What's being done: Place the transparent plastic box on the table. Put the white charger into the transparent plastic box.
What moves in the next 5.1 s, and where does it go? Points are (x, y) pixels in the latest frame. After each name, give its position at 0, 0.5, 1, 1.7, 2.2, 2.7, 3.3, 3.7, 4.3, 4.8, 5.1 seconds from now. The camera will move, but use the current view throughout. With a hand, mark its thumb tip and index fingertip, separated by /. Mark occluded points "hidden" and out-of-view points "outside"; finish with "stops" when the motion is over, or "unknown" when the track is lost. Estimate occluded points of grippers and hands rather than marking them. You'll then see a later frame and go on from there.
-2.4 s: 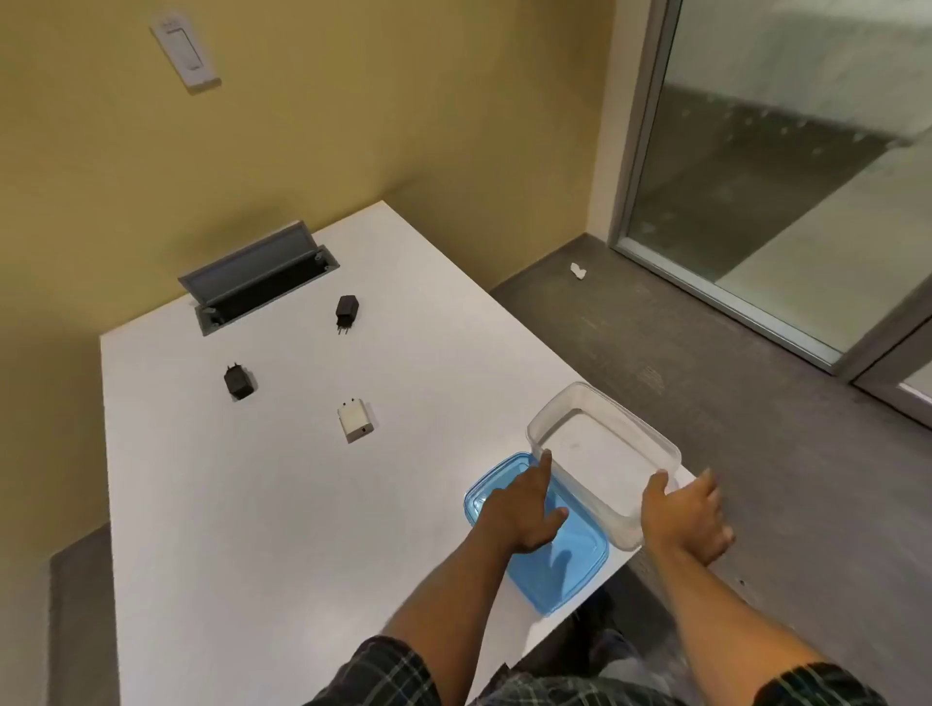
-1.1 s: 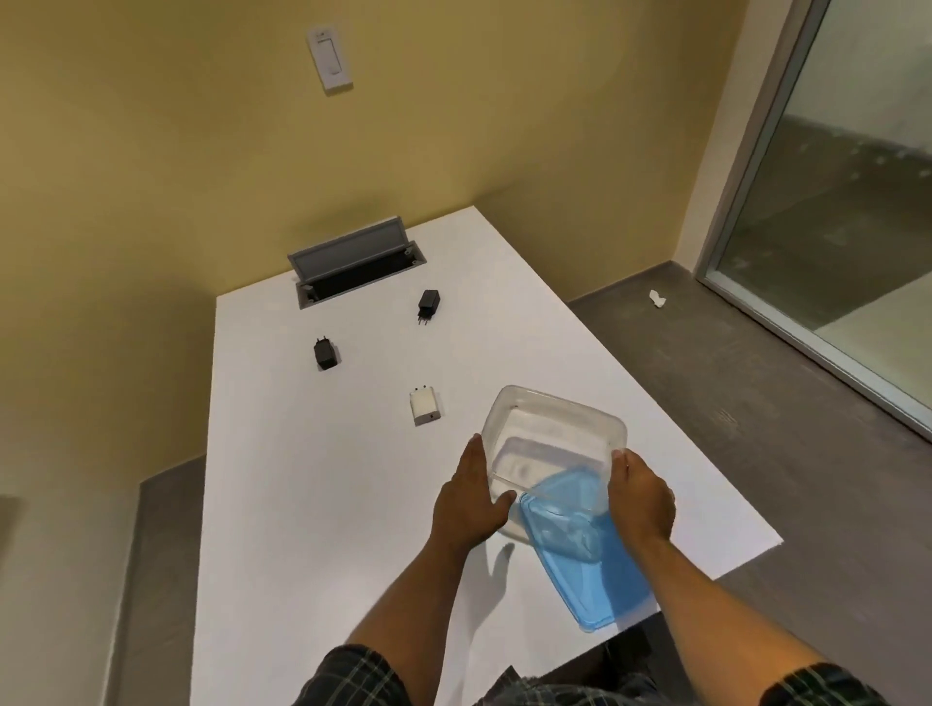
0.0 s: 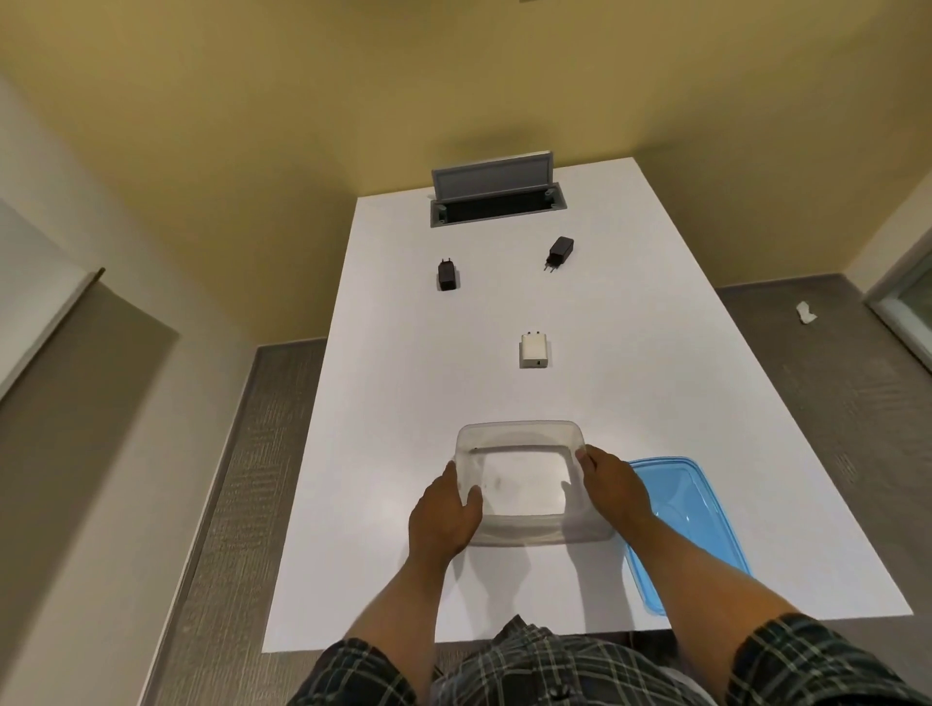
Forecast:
white charger: (533, 349) (533, 349) (533, 349) (533, 349) (527, 346) (524, 349) (517, 417) (501, 469) (483, 483) (478, 474) (485, 466)
left hand: (477, 486)/(458, 472) (460, 466)/(442, 452) (448, 416)/(427, 400) (463, 379)/(447, 356) (470, 394)/(449, 364) (458, 403)/(449, 380) (463, 438)/(442, 403) (483, 515)/(453, 425) (488, 527)/(462, 426) (484, 517)/(463, 423) (487, 509)/(469, 413)
right hand: (584, 448)/(580, 469) (586, 437)/(592, 452) (566, 395)/(571, 391) (530, 361)/(544, 348) (518, 353)/(538, 332) (514, 360)/(525, 338) (510, 436)/(510, 398) (500, 486)/(498, 451) (480, 500)/(483, 459) (474, 478)/(484, 460) (482, 468)/(481, 447)

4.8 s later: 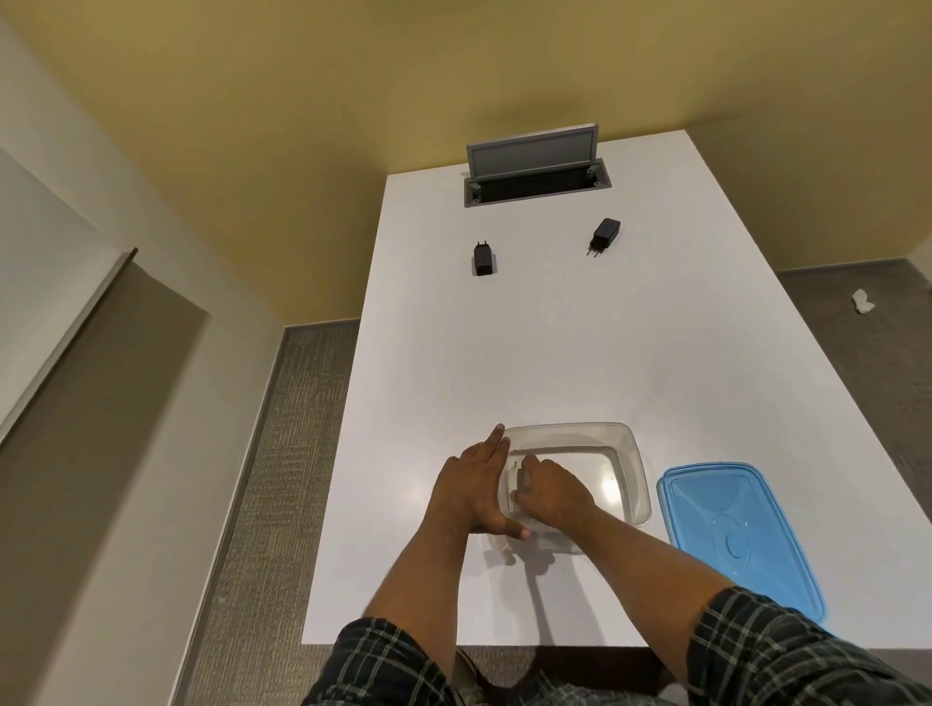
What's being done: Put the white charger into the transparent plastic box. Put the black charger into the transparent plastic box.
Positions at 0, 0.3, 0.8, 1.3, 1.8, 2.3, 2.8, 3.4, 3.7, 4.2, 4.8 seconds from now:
white charger: (518, 483) (526, 475) (527, 501) stops
black charger: (482, 259) (482, 259) (482, 259) (482, 259) (482, 259) (482, 259) (481, 266) (490, 301) (506, 313) (560, 359) (565, 455)
left hand: (531, 534)/(507, 432) (535, 526)/(514, 422) (493, 439)/(464, 398) (478, 399)/(454, 373) (461, 381)/(445, 359) (460, 360)/(448, 343) (460, 355)/(447, 335) (460, 359)/(448, 344) (477, 386)/(463, 363) (527, 453)/(496, 396) (539, 543)/(517, 434)
right hand: (517, 490)/(527, 470) (526, 479)/(524, 456) (515, 448)/(518, 448) (519, 380)/(533, 352) (504, 345)/(514, 320) (486, 302)/(499, 275) (474, 291)/(475, 274) (493, 316)/(489, 312) (512, 325)/(515, 296) (562, 367)/(571, 341) (568, 475)/(570, 452)

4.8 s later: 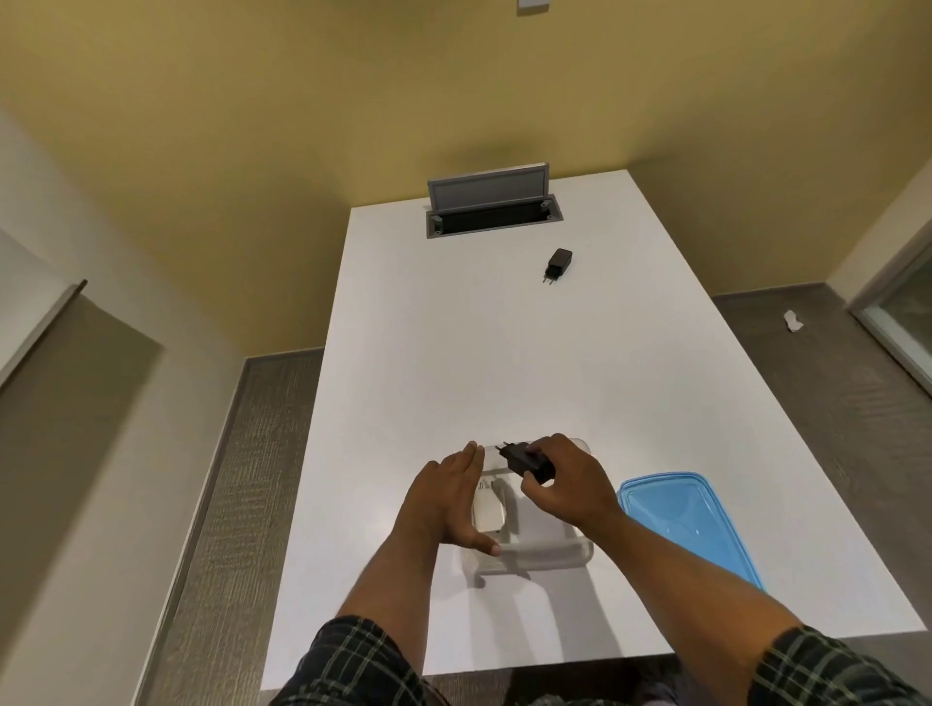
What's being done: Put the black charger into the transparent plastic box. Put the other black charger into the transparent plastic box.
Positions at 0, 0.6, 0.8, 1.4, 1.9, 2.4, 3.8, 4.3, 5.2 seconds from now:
black charger: (526, 461) (527, 488) (522, 498) (518, 505) (527, 514) stops
black charger: (558, 263) (558, 263) (558, 263) (558, 263) (558, 263) (558, 263) (558, 263) (558, 257) (543, 317)
left hand: (504, 549)/(480, 443) (499, 549)/(479, 441) (496, 550)/(479, 441) (496, 551)/(479, 443) (511, 501)/(479, 428) (499, 408)/(479, 369) (503, 341)/(493, 321) (504, 339)/(494, 319) (515, 355)/(502, 331)
right hand: (529, 479)/(529, 457) (526, 499)/(535, 491) (521, 511)/(533, 490) (522, 534)/(526, 499) (517, 460)/(517, 459) (544, 375)/(550, 348) (538, 309)/(555, 253) (538, 310)/(556, 273) (539, 319)/(537, 310)

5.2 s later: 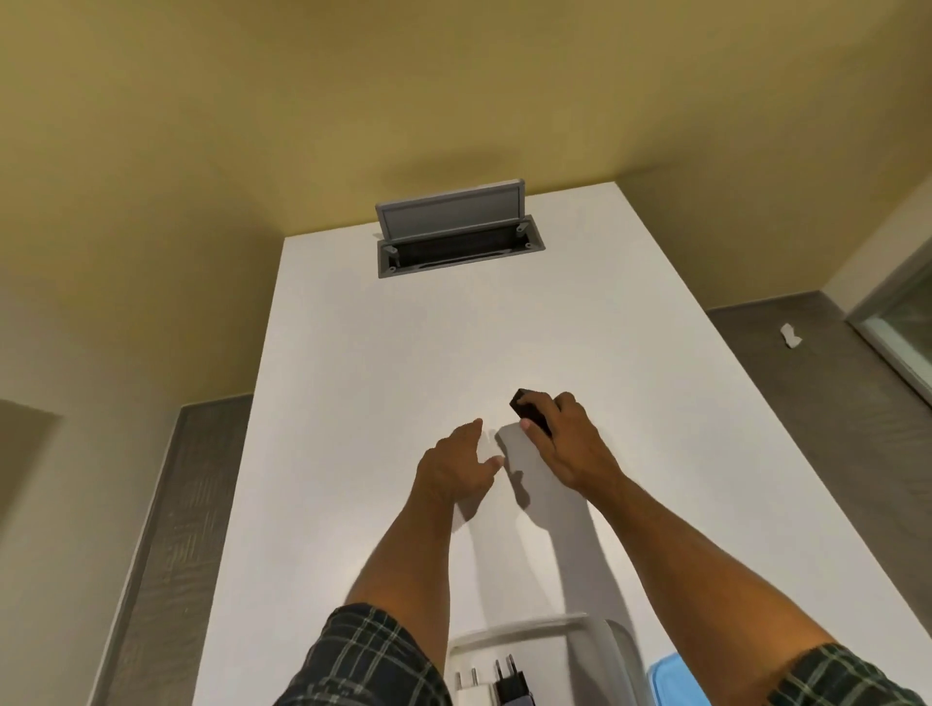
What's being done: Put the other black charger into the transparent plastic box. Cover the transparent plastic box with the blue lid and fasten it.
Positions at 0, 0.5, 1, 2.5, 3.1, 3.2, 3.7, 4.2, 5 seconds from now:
blue plastic lid: (676, 686) (676, 686) (676, 686) (676, 686) (676, 686) (676, 686) (676, 686) (676, 686) outside
black charger: (532, 412) (514, 532) (508, 611) outside outside outside outside stops
left hand: (495, 461)/(476, 420) (497, 569)/(506, 540) (514, 644)/(476, 637) outside/(480, 640) outside/(480, 643) outside/(480, 644) outside/(501, 626) outside outside
right hand: (527, 422)/(523, 404) (521, 564)/(490, 511) (531, 620)/(553, 583) outside/(570, 703) outside/(563, 688) outside/(565, 692) (630, 672)/(638, 686) outside/(796, 689) outside

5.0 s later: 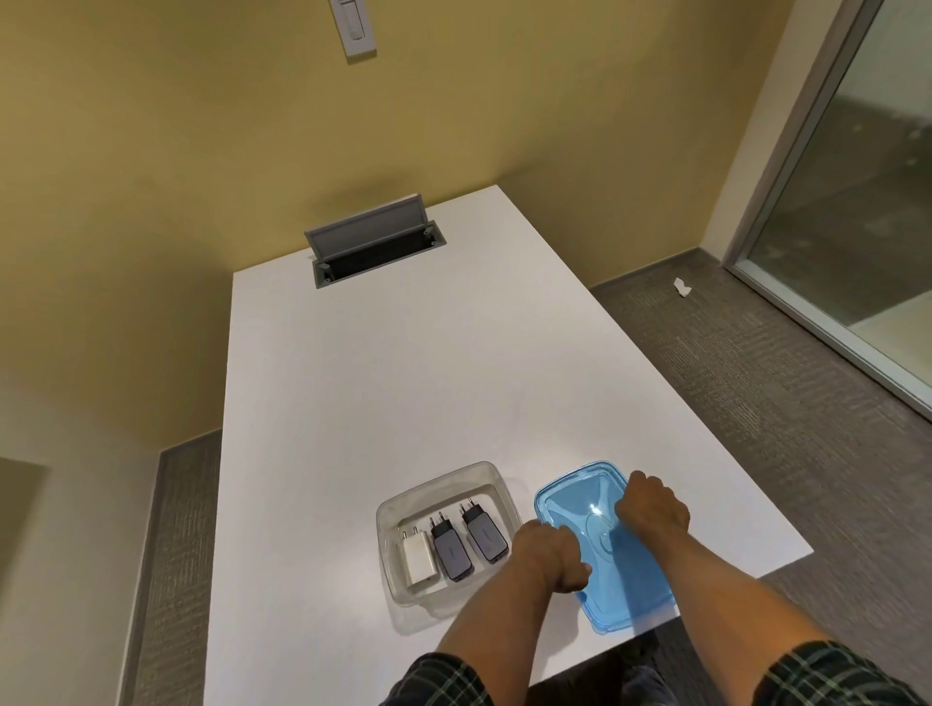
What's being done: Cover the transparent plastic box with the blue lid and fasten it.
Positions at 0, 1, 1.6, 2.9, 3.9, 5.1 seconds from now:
blue plastic lid: (606, 544) (503, 423) (442, 491) (453, 531) (451, 528) (445, 526)
left hand: (585, 559)/(560, 538) (440, 425)/(434, 432) (373, 514)/(373, 488) (399, 553)/(374, 530) (395, 529)/(374, 535) (413, 552)/(376, 511)
right hand: (632, 503)/(634, 494) (490, 448)/(476, 428) (486, 459)/(492, 435) (487, 495)/(500, 468) (494, 474)/(500, 469) (490, 475)/(500, 477)

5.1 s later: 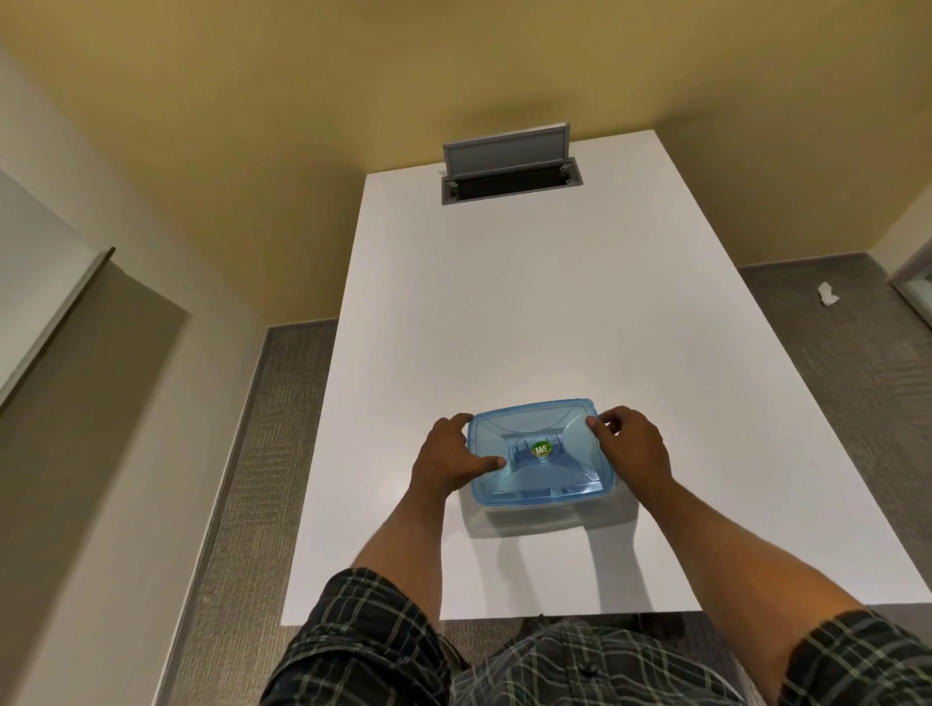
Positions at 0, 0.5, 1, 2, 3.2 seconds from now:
left hand: (506, 464)/(474, 420) (505, 498)/(490, 430) (517, 508)/(478, 412) (510, 508)/(476, 408) (491, 510)/(474, 413)
right hand: (593, 418)/(601, 424) (597, 426)/(601, 420) (594, 440)/(596, 427) (605, 496)/(586, 419) (584, 409)/(592, 425)

